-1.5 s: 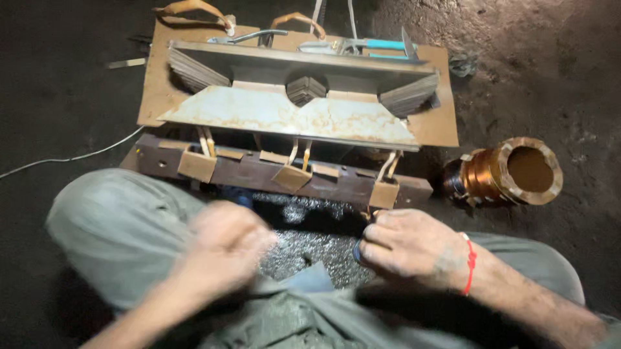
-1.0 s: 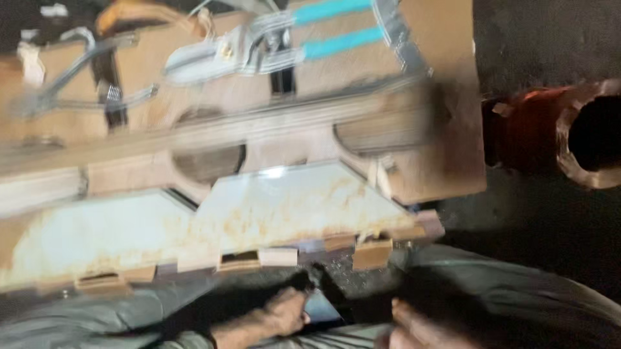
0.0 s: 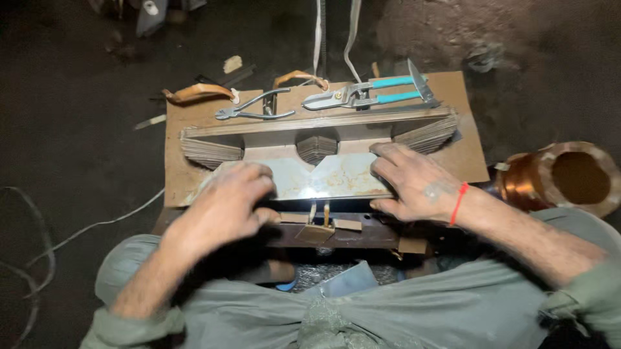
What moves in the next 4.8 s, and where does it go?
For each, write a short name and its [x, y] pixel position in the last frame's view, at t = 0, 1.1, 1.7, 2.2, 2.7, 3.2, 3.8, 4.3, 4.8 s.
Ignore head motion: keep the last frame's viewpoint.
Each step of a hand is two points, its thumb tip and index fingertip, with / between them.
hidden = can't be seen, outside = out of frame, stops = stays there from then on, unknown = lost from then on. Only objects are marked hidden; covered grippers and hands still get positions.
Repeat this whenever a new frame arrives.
long notched steel lamination sheet: [310, 184] [310, 184] [310, 184] [310, 191] [319, 190] [327, 193] [313, 184] [317, 180] [305, 137]
left hand: [279, 221]/[275, 195] [282, 213]/[283, 186] [265, 215]/[283, 178] [290, 207]/[304, 161] [305, 192]/[309, 171] [310, 187]/[312, 175] [245, 202]/[246, 185] [188, 170]/[183, 153] [185, 162]/[146, 145]
right hand: [379, 204]/[379, 168] [368, 207]/[368, 170] [347, 209]/[349, 166] [334, 203]/[321, 162] [338, 196]/[329, 165] [348, 196]/[339, 177] [391, 208]/[364, 185] [407, 194]/[391, 174] [298, 158]/[272, 134]

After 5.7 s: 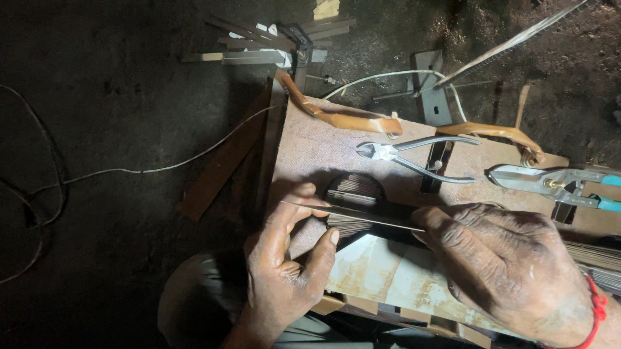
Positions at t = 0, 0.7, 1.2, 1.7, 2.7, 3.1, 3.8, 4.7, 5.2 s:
long notched steel lamination sheet: [514, 246] [460, 284] [428, 280] [482, 304] [501, 249] [493, 248] [512, 246] [548, 259] [569, 268]
left hand: [331, 235]/[308, 192] [345, 232]/[327, 187] [366, 277]/[409, 260] [447, 316]/[524, 289] [550, 273]/[599, 244] [555, 269]/[590, 244] [550, 266]/[602, 243] [588, 312]/outside [587, 294]/outside
right hand: [451, 268]/[434, 215] [447, 328]/[429, 284] [471, 316]/[472, 292] [593, 339]/[605, 335] [560, 299]/[579, 286] [558, 302]/[575, 289] [571, 303]/[588, 289] [581, 296]/[604, 276] outside

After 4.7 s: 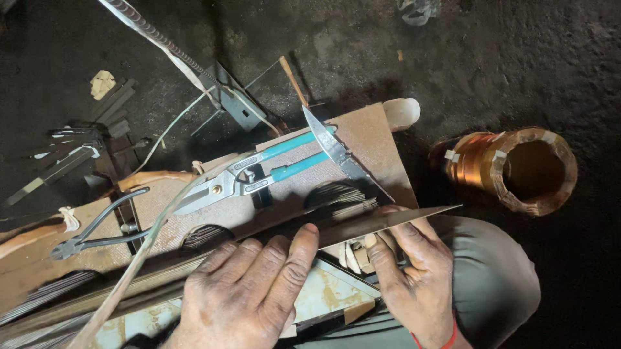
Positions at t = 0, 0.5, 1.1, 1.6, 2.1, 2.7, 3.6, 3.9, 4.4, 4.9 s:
long notched steel lamination sheet: [213, 267] [227, 269] [217, 258] [198, 282] [192, 288] [196, 297] [198, 291] [196, 285] [182, 270] [186, 267]
left hand: [285, 291]/[305, 222] [283, 271]/[304, 225] [124, 316]/[119, 274] [129, 310]/[123, 292] [127, 310]/[123, 284] [132, 315]/[129, 295] [134, 315]/[134, 295] [143, 296]/[136, 276] [128, 299]/[125, 291] [143, 296]/[135, 288]
right hand: [373, 238]/[378, 207] [403, 256]/[410, 246] [372, 236]/[371, 217] [347, 233]/[344, 213] [350, 231]/[346, 211] [353, 232]/[346, 211] [351, 235]/[341, 213] [350, 235]/[340, 213] [344, 253]/[328, 228] [323, 254]/[306, 233]

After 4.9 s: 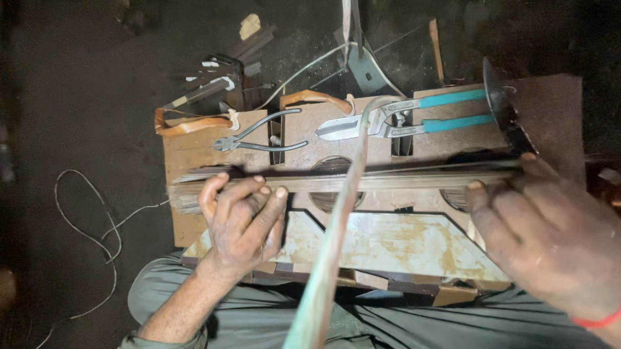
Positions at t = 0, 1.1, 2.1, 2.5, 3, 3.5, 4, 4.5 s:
long notched steel lamination sheet: [315, 250] [315, 250] [340, 247] [307, 225] [296, 183] [296, 184] [294, 188] [316, 186]
left hand: [281, 203]/[285, 191] [312, 269]/[317, 233] [194, 261]/[204, 251] [195, 239]/[178, 221] [213, 221]/[174, 195] [214, 220]/[194, 203] [209, 213]/[181, 181] [166, 206]/[183, 197]
right hand: [487, 214]/[475, 186] [374, 269]/[351, 223] [407, 247]/[385, 222] [322, 225]/[284, 198] [300, 204]/[274, 173] [292, 205]/[272, 177] [270, 197]/[239, 166] [371, 189]/[361, 177]

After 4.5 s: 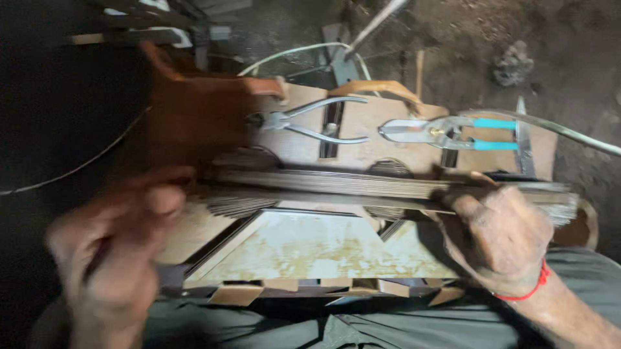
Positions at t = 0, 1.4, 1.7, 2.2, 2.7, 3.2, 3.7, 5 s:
long notched steel lamination sheet: [359, 199] [366, 208] [366, 204] [369, 195] [376, 197] [362, 197] hidden hidden
long notched steel lamination sheet: [374, 258] [374, 258] [374, 258] [374, 258] [374, 258] [374, 258] [361, 270] [371, 275]
left hand: [162, 198]/[172, 187] [183, 204]/[164, 196] [188, 193]/[164, 184] [207, 190]/[163, 157] [247, 192]/[178, 132] [278, 211]/[263, 205] [335, 275]/[341, 248] [322, 304]/[368, 260]
right hand: [431, 208]/[450, 197] [441, 210]/[463, 205] [442, 210]/[465, 201] [462, 215]/[463, 204] [477, 223]/[474, 208] [479, 216]/[475, 207] [386, 291]/[375, 247] [512, 277]/[506, 268]

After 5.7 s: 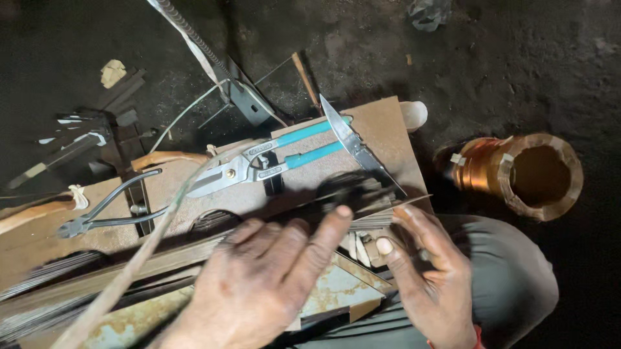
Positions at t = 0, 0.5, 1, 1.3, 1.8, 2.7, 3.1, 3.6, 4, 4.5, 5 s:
long notched steel lamination sheet: [204, 271] [208, 255] [224, 254] [230, 251] [230, 251] [200, 252] [192, 268] stops
left hand: [298, 266]/[334, 203] [306, 252]/[319, 187] [326, 253]/[348, 198] [341, 253]/[363, 197] [340, 247]/[365, 195] [127, 294]/[126, 272] [131, 291]/[125, 271] [133, 291]/[131, 268] [129, 291]/[132, 267] [133, 289]/[135, 267] [133, 294]/[134, 271]
right hand: [384, 244]/[401, 207] [382, 230]/[390, 209] [379, 227]/[380, 202] [381, 226]/[383, 202] [379, 226]/[383, 208] [378, 238]/[365, 219] [374, 240]/[363, 224] [373, 235]/[366, 224] [377, 240]/[368, 230] [371, 245]/[362, 234] [375, 237]/[372, 225]

